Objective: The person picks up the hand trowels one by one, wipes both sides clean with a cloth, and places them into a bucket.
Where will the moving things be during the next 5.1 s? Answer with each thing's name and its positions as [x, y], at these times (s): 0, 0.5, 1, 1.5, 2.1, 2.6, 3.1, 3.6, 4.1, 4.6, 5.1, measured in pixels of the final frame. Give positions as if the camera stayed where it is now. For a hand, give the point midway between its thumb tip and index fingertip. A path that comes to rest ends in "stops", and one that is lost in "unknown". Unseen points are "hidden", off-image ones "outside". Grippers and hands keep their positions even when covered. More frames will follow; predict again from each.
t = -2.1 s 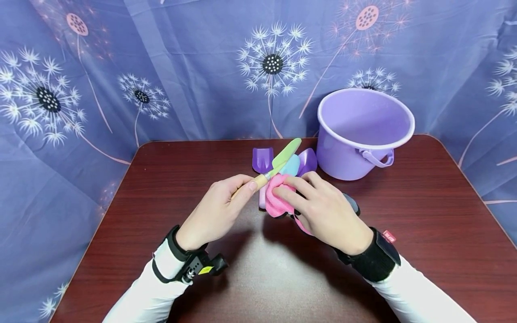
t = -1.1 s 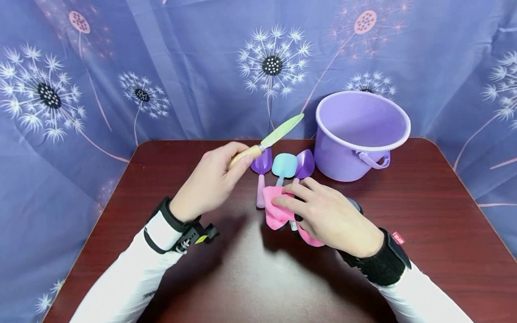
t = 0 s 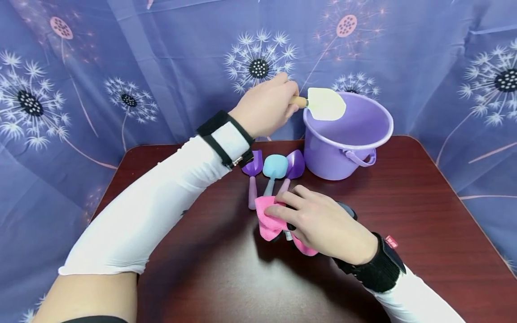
green trowel with wooden handle: [313, 103] [330, 109] [328, 126] [324, 134] hidden hidden [316, 125] stops
left hand: [298, 103] [318, 102] [325, 119] [323, 126] [325, 125] [323, 121] [300, 109] [265, 139] [255, 170] [258, 188] [251, 184]

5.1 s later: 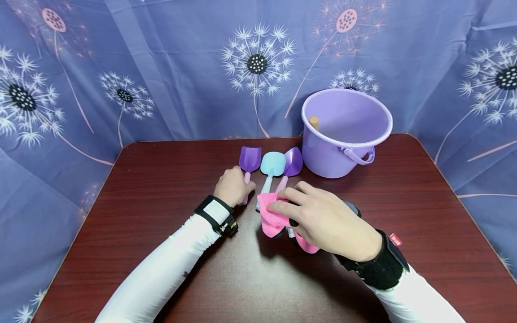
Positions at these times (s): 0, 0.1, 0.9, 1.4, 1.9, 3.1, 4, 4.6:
pink cloth: [275, 217] [276, 217] [276, 213] [276, 202] [278, 194] [290, 179] [291, 175] [275, 187]
square purple trowel with pink handle: [248, 172] [247, 171] [229, 148] [231, 156] hidden [224, 171] [225, 165] [220, 163]
left hand: [249, 182] [247, 179] [229, 161] [229, 168] [242, 181] [247, 191] [249, 190] [251, 189]
right hand: [286, 215] [286, 215] [288, 210] [288, 202] [287, 198] [296, 179] [300, 175] [284, 186]

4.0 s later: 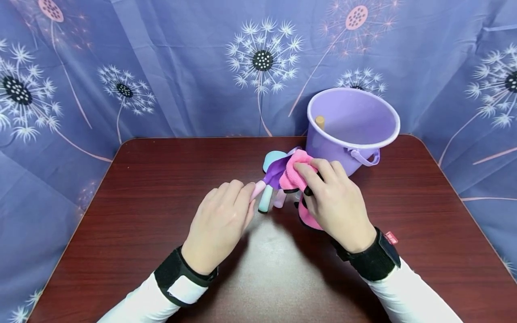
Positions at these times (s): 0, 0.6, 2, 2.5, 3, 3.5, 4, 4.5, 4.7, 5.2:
pink cloth: [297, 176] [282, 189] [297, 177] [305, 169] [298, 173] [286, 185] [278, 194] [280, 195] [281, 193] [293, 181]
right hand: [306, 176] [291, 188] [305, 180] [313, 172] [306, 178] [295, 191] [286, 200] [287, 199] [290, 194] [300, 180]

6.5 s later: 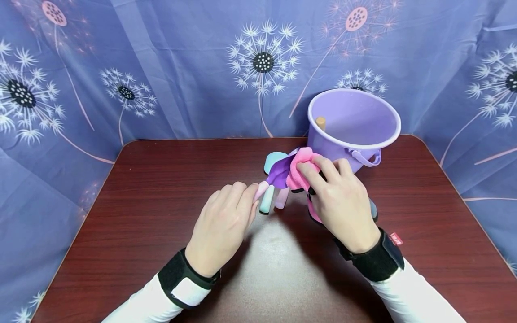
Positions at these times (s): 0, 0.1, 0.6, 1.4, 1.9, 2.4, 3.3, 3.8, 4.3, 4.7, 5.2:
pink cloth: [302, 173] [300, 174] [289, 184] [282, 192] [283, 193] [291, 184] [303, 174] [297, 176] [282, 192] stops
square purple trowel with pink handle: [270, 180] [270, 180] [270, 182] [268, 181] [267, 179] [266, 177] [265, 176] [266, 177] [264, 176] [253, 169] [250, 168]
left hand: [258, 193] [258, 193] [259, 194] [258, 192] [256, 190] [253, 189] [251, 186] [254, 189] [251, 188] [241, 181] [240, 180]
right hand: [312, 175] [309, 177] [297, 189] [289, 198] [290, 199] [299, 190] [311, 177] [305, 184] [289, 198] stops

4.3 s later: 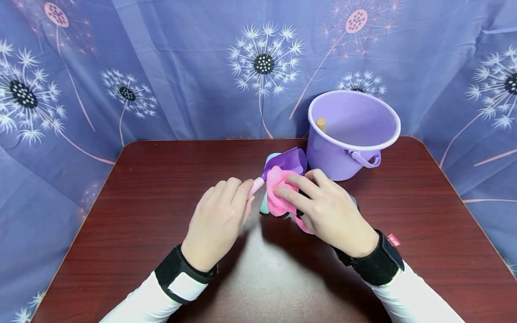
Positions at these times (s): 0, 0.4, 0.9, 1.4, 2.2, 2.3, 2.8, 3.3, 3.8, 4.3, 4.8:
pink cloth: [283, 193] [284, 195] [283, 196] [280, 199] [284, 194] [287, 191] [302, 175] [310, 168] [305, 170] [301, 171] [290, 183]
square purple trowel with pink handle: [264, 177] [254, 169] [250, 169] [256, 174] [265, 189] [266, 188] [267, 187] [267, 187] [266, 185] stops
left hand: [252, 188] [242, 182] [241, 181] [245, 183] [257, 199] [257, 198] [256, 198] [256, 198] [256, 195] stops
right hand: [289, 199] [290, 200] [293, 198] [291, 203] [293, 194] [295, 190] [308, 176] [316, 171] [312, 172] [307, 177] [297, 187]

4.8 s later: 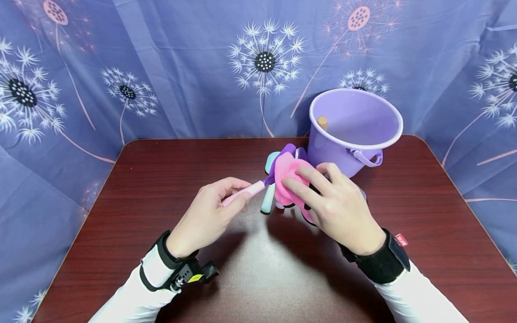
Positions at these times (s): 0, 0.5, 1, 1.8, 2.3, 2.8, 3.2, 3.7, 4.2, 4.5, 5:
pink cloth: [292, 182] [283, 192] [287, 192] [305, 171] [298, 174] [289, 184] [284, 191] [280, 199] [284, 196] [291, 187] [300, 178]
right hand: [299, 187] [290, 196] [295, 196] [310, 175] [304, 181] [296, 190] [292, 195] [287, 202] [293, 200] [299, 192] [310, 178]

